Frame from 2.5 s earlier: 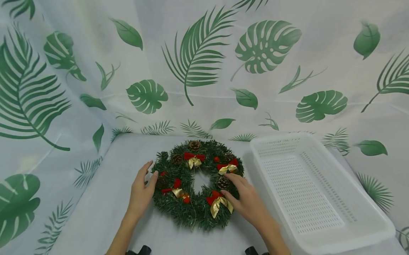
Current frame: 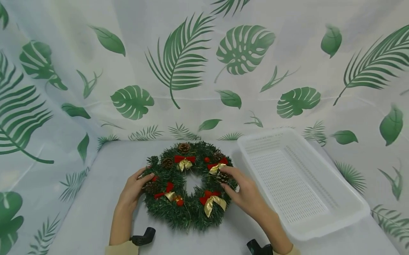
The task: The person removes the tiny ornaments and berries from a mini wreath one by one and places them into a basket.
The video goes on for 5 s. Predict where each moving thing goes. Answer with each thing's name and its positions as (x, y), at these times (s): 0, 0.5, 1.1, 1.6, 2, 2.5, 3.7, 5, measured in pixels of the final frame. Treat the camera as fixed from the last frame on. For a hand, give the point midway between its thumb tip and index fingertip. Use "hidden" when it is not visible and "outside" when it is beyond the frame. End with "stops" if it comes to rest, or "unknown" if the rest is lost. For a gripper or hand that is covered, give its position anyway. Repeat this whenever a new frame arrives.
white-tipped pine cone: (223, 177) (231, 174) (239, 171) (250, 164) (257, 156) (262, 149) (253, 153) (252, 154)
right hand: (228, 177) (236, 175) (246, 171) (257, 167) (264, 157) (268, 149) (257, 154) (255, 155)

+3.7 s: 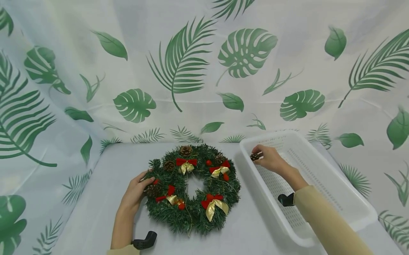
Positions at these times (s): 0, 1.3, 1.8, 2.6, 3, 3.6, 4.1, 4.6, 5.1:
right hand: (259, 157) (257, 158) (261, 156) (261, 152) (257, 152) (244, 153) (234, 155) (224, 159) (224, 159)

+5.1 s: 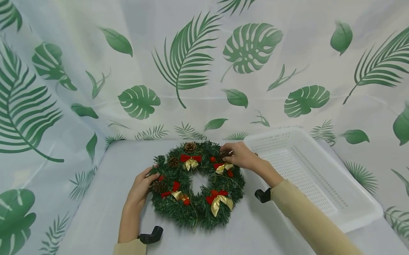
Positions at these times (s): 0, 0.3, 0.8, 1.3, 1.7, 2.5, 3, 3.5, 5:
brown pine cone: (225, 154) (225, 152) (226, 152) (225, 152) (225, 152) (225, 154) (225, 154) (226, 151) (235, 144)
right hand: (228, 155) (228, 154) (229, 152) (227, 153) (227, 154) (226, 158) (227, 156) (227, 152) (240, 140)

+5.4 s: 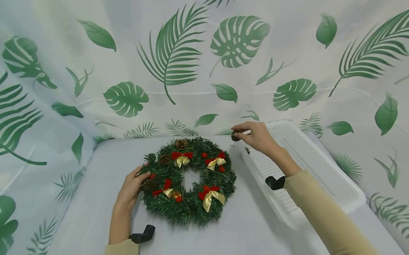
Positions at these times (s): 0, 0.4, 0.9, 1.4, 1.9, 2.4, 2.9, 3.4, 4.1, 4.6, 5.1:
brown pine cone: (236, 136) (245, 138) (255, 143) (262, 149) (255, 149) (253, 148) stops
right hand: (240, 132) (249, 132) (260, 138) (265, 144) (258, 145) (258, 144) (256, 144) (260, 142) (255, 142) (252, 142) (236, 140)

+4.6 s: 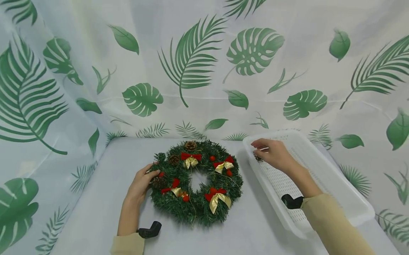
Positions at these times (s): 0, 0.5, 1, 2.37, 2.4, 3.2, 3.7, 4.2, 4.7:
right hand: (260, 149) (245, 146) (235, 147) (210, 146) (210, 146) (198, 144) stops

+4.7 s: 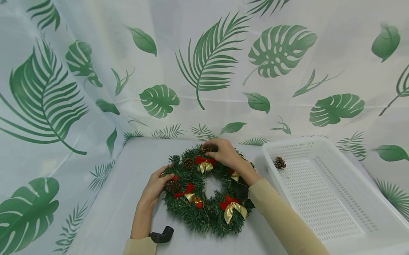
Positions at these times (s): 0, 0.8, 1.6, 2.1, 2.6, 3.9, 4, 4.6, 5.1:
golden-brown pine cone: (207, 148) (215, 147) (224, 145) (232, 147) (241, 148) (267, 151) (270, 150) (287, 157) (294, 161)
right hand: (211, 149) (218, 147) (228, 146) (237, 148) (246, 149) (272, 150) (276, 150) (293, 156) (299, 160)

